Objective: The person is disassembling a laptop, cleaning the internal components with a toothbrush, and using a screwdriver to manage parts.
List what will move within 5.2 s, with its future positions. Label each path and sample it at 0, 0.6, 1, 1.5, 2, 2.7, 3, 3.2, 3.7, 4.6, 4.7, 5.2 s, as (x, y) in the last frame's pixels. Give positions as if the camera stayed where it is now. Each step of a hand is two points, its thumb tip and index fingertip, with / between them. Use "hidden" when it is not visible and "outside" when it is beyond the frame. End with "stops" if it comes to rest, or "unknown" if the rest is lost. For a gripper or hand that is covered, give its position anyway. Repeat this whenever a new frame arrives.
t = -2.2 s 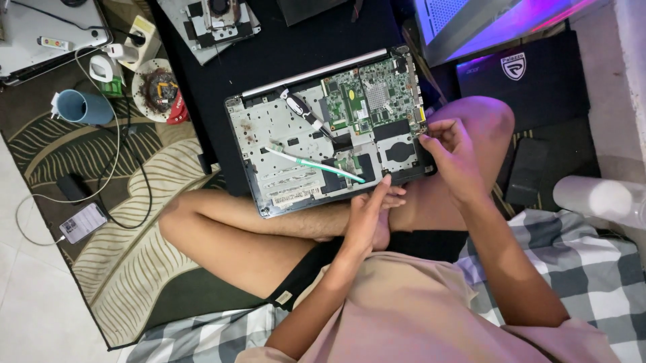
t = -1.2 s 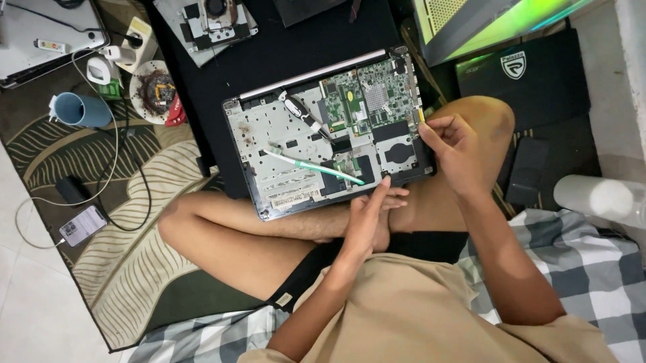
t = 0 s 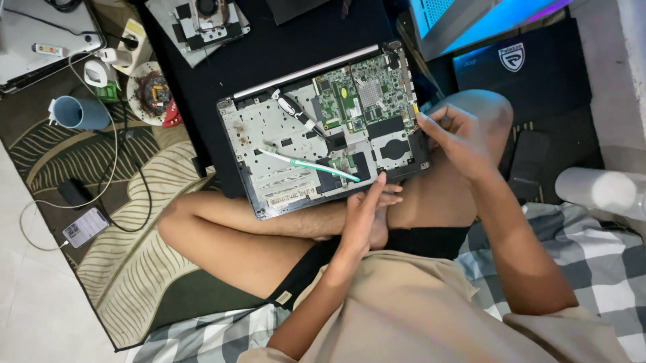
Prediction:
black and white screwdriver: (294, 110) (294, 110) (294, 110) (294, 110) (294, 110) (294, 110) (294, 110) (294, 110) (294, 110) (288, 114) (290, 106) (493, 133)
left hand: (384, 178)/(399, 196) (383, 177)/(400, 196) (382, 179)/(396, 192) (277, 232)/(287, 232) (166, 203)/(174, 200) (172, 200)/(177, 197) (184, 191)/(187, 195) (179, 197)/(181, 199) (176, 203)/(178, 200) (177, 207)/(183, 212) (175, 207)/(183, 212) (207, 96)/(218, 93)
right hand: (419, 118)/(425, 124) (417, 120)/(416, 104) (418, 121)/(418, 107) (417, 122)/(415, 117) (423, 128)/(428, 136) (442, 120)/(438, 116) (442, 115)/(438, 112) (429, 117)/(425, 112) (424, 122)/(422, 121) (282, 125)/(297, 114) (291, 123)/(304, 117) (491, 138)/(534, 109)

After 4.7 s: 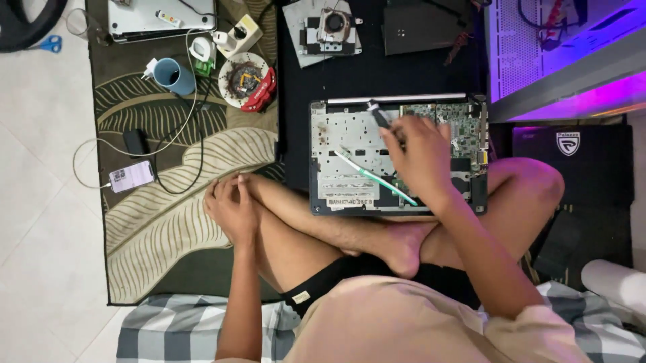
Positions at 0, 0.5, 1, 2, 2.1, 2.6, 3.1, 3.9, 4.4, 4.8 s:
black and white screwdriver: (384, 121) (554, 198) (533, 185) (534, 181) (535, 181) (552, 199) (552, 253) (524, 255) (530, 250) (510, 263)
left hand: (240, 178)/(243, 185) (349, 88)/(355, 89) (397, 40)/(398, 29) (408, 30)/(404, 31) (411, 29)/(408, 30) (435, 184)/(421, 184) (446, 231)/(437, 217) (443, 236)/(432, 220) stops
right hand: (382, 134)/(395, 133) (551, 201)/(601, 186) (525, 188)/(564, 174) (525, 187)/(564, 172) (526, 185)/(564, 172) (542, 198)/(601, 191) (554, 256)/(575, 259) (493, 248)/(575, 274) (500, 242)/(590, 265) (553, 289)/(500, 242)

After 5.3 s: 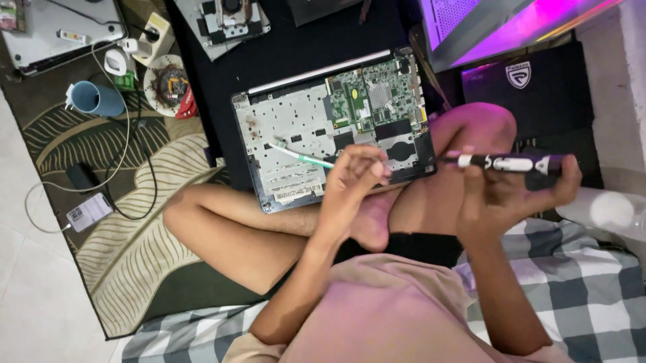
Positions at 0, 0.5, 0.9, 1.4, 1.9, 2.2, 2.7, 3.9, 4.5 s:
black and white screwdriver: (503, 163) (457, 128) (451, 128) (444, 134) (443, 127) (450, 125) (445, 131) (448, 132) (428, 75)
left hand: (383, 169)/(380, 153) (426, 157)/(419, 105) (425, 159)/(425, 113) (428, 168)/(425, 115) (430, 172)/(425, 115) (431, 176)/(425, 116) (428, 175)/(424, 115) (428, 175)/(424, 115) (376, 128)/(384, 108)
right hand: (464, 165)/(566, 161) (449, 134)/(482, 110) (441, 135)/(452, 120) (438, 140)/(436, 131) (430, 139)/(450, 119) (437, 137)/(458, 114) (446, 137)/(434, 132) (437, 141)/(455, 126) (418, 87)/(431, 65)

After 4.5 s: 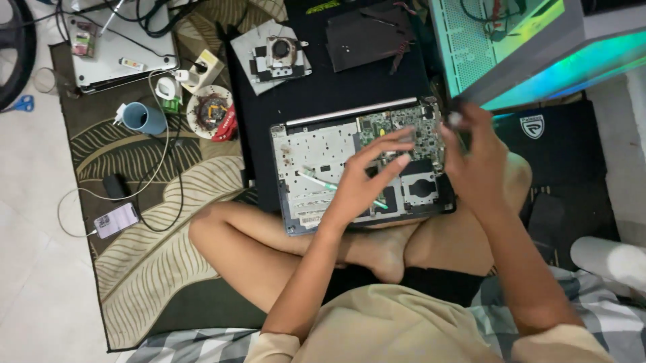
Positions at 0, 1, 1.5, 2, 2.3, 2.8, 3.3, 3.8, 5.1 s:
black and white screwdriver: (454, 119) (345, 100) stops
green and white toothbrush: (336, 189) (337, 192) (338, 192) (339, 245) (344, 243) (370, 224) (379, 223) (369, 226) (378, 201)
laptop cooling fan: (281, 50) (278, 52) (260, 56) (282, 217) (321, 231) (333, 224) (329, 223) (328, 209) (335, 194)
left hand: (406, 162)/(415, 145) (280, 71)/(265, 41) (258, 61)/(245, 46) (244, 236)/(245, 210) (293, 228)/(311, 197) (304, 217)/(331, 185) (305, 207)/(336, 195) (299, 204)/(328, 176) (327, 194)/(331, 177)
right hand: (445, 129)/(457, 111) (352, 216)/(361, 201) (363, 205)/(363, 202) (365, 262)/(353, 243) (373, 263)/(357, 247) (396, 253)/(384, 235) (399, 244)/(384, 225) (399, 249)/(386, 236) (396, 234)/(389, 207)

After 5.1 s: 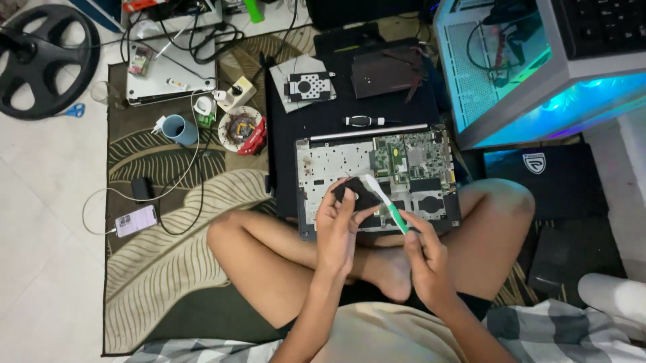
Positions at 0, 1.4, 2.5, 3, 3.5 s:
green and white toothbrush: (393, 210) (384, 226) (392, 218) (390, 226) (391, 209)
laptop cooling fan: (356, 194) (353, 194) (349, 211) (349, 213) (354, 197)
left hand: (349, 192)/(354, 180) (328, 197)/(348, 174) (334, 198)/(355, 211) (339, 194)/(358, 204) (339, 195)/(349, 198)
right hand: (410, 236)/(403, 214) (410, 245)/(400, 230) (410, 234)/(400, 219) (412, 241)/(406, 235) (413, 231)/(403, 213)

